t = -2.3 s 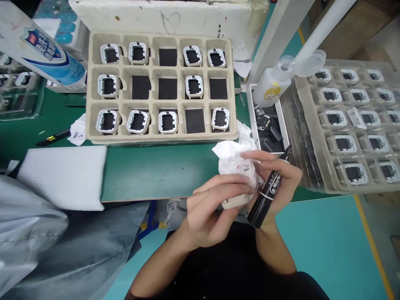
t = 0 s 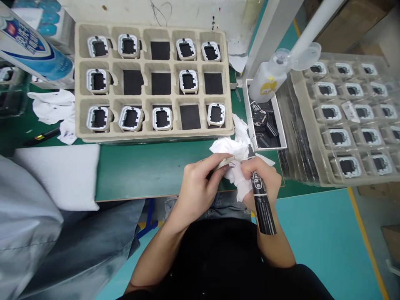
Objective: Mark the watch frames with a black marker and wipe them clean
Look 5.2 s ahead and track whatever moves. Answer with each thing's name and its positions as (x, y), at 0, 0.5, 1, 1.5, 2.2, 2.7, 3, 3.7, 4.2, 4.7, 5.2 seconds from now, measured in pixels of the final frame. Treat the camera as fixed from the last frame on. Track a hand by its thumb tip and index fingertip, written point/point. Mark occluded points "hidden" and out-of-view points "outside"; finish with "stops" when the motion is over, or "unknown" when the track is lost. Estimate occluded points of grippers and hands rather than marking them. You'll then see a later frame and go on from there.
white watch frame: (226, 163) (220, 163) (222, 165) (223, 164) (224, 167) (224, 168) (221, 167) (216, 159) (207, 155) (201, 154) (208, 159)
black marker: (261, 193) (274, 193) (257, 190) (256, 191) (269, 192) (260, 187) (265, 186) (267, 191) stops
left hand: (226, 165)/(235, 160) (231, 165)/(230, 166) (229, 167)/(231, 169) (227, 167)/(231, 170) (235, 168)/(234, 170) (235, 172)/(234, 172) (236, 170)/(231, 166) (226, 161)/(223, 152) (221, 156)/(215, 148) (213, 153)/(208, 146) (218, 157)/(211, 162)
right hand: (236, 173)/(247, 184) (241, 170)/(257, 184) (235, 171)/(246, 180) (236, 175)/(244, 180) (245, 166)/(254, 179) (237, 167)/(247, 174) (243, 163)/(252, 175) (246, 167)/(252, 178) stops

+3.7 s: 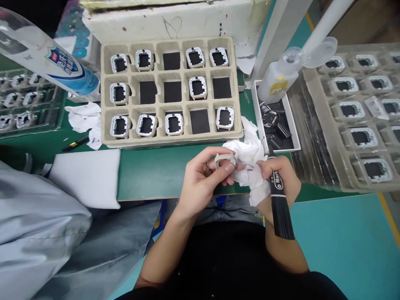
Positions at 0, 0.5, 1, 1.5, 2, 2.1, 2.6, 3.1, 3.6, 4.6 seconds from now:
white watch frame: (225, 163) (216, 158) (211, 158) (218, 163) (216, 163) (217, 162) (217, 159) (196, 119) (198, 122) (198, 122)
white watch frame: (225, 118) (225, 118) (225, 118) (225, 118) (225, 118) (225, 118) (225, 118) (225, 118) (225, 118) (231, 162)
black marker: (279, 196) (276, 196) (276, 195) (278, 195) (278, 196) (279, 195) (282, 197) (273, 191) (273, 194) (285, 201)
left hand: (236, 165)/(232, 155) (230, 159)/(224, 151) (222, 157)/(217, 150) (228, 160)/(220, 165) (227, 160)/(219, 167) (227, 161)/(220, 167) (228, 159)/(221, 164) (201, 122)/(192, 121) (198, 119)/(187, 104) (242, 160)/(232, 150)
right hand: (256, 170)/(262, 182) (254, 169)/(260, 181) (255, 169)/(261, 180) (255, 168)/(261, 181) (256, 168)/(263, 181) (256, 169)/(263, 181) (256, 168)/(265, 180) (253, 176)/(263, 179) (253, 178)/(263, 181) (258, 170)/(266, 184)

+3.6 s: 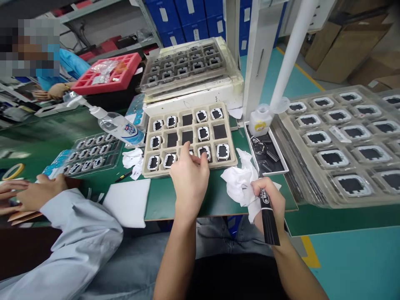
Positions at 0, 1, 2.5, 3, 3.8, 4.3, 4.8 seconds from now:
white watch frame: (223, 152) (225, 183) (225, 189) (225, 189) (221, 187) (222, 188) (223, 189)
black marker: (267, 211) (274, 214) (255, 209) (255, 209) (258, 204) (254, 202) (252, 201)
left hand: (202, 153)/(195, 144) (231, 180)/(226, 174) (230, 191)/(233, 183) (230, 190)/(233, 183) (230, 185)/(227, 182) (230, 187)/(229, 183) (229, 188)/(231, 182)
right hand: (250, 197)/(256, 199) (250, 189)/(258, 201) (234, 193)/(245, 201) (236, 194)/(245, 200) (237, 182)/(249, 199) (234, 190)/(244, 197) (232, 189)/(243, 196)

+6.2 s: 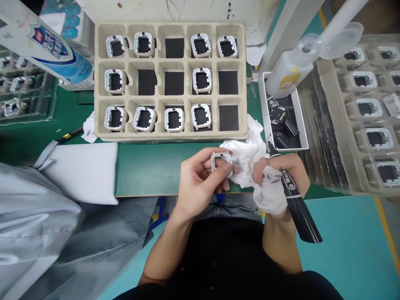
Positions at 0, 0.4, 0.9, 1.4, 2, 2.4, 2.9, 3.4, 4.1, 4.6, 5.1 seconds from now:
white watch frame: (221, 164) (224, 164) (227, 163) stops
black marker: (296, 200) (302, 204) (283, 200) (280, 198) (280, 197) (280, 195) (279, 197) (277, 198) (275, 196) (303, 202) (288, 205)
white wiping cloth: (255, 163) (261, 173) (253, 168) (251, 163) (251, 162) (251, 162) (250, 161) (251, 161) (252, 162) (264, 169) (261, 171)
right hand: (263, 173)/(262, 176) (266, 178)/(284, 170) (242, 180)/(258, 174) (239, 180)/(255, 175) (238, 179)/(255, 176) (239, 178)/(255, 175) (238, 175)/(253, 174) (237, 177)/(251, 175) (234, 176)/(248, 174) (270, 174)/(279, 162) (259, 180)/(262, 171)

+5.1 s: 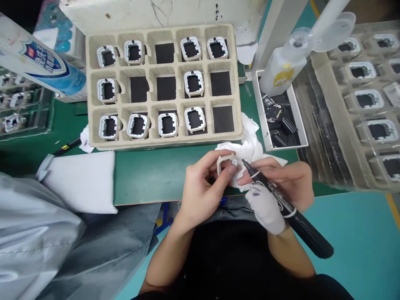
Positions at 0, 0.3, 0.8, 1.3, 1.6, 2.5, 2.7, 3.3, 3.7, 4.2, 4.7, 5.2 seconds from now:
black marker: (288, 208) (279, 200) (274, 199) (275, 198) (277, 198) (278, 197) (280, 198) (280, 200) (296, 203) (296, 204) hidden hidden
white wiping cloth: (258, 172) (253, 169) (248, 167) (249, 168) (251, 167) (250, 165) (251, 165) (251, 165) (261, 171) (259, 171) hidden hidden
right hand: (256, 182)/(259, 172) (248, 184)/(257, 171) (240, 179)/(247, 170) (240, 180)/(247, 170) (238, 181)/(248, 171) (241, 177)/(245, 171) (241, 177)/(244, 171) (244, 178)/(249, 174) (258, 182)/(263, 182) (265, 185)/(271, 171) unknown

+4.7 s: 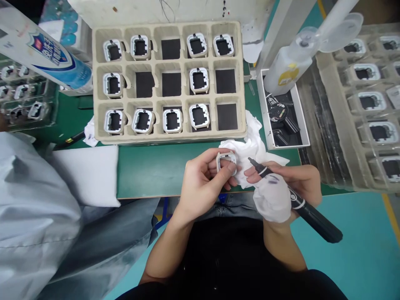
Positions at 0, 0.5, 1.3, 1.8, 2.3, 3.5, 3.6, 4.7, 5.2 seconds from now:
white watch frame: (226, 164) (231, 167) (231, 166) (227, 168) (220, 169) (227, 162) (228, 163) (230, 116) (229, 113)
black marker: hidden hidden (289, 193) (291, 205) (299, 206) (304, 200) (305, 199) (304, 202) (300, 203)
white wiping cloth: hidden hidden (258, 166) (262, 170) (266, 172) (262, 170) (263, 170) (258, 173) (255, 170)
left hand: (238, 164)/(235, 156) (238, 167)/(239, 159) (241, 166)/(241, 162) (240, 171)/(238, 165) (232, 173)/(230, 171) (240, 162)/(233, 161) (241, 163)/(234, 161) (228, 101)/(220, 113) (123, 88)/(114, 76)

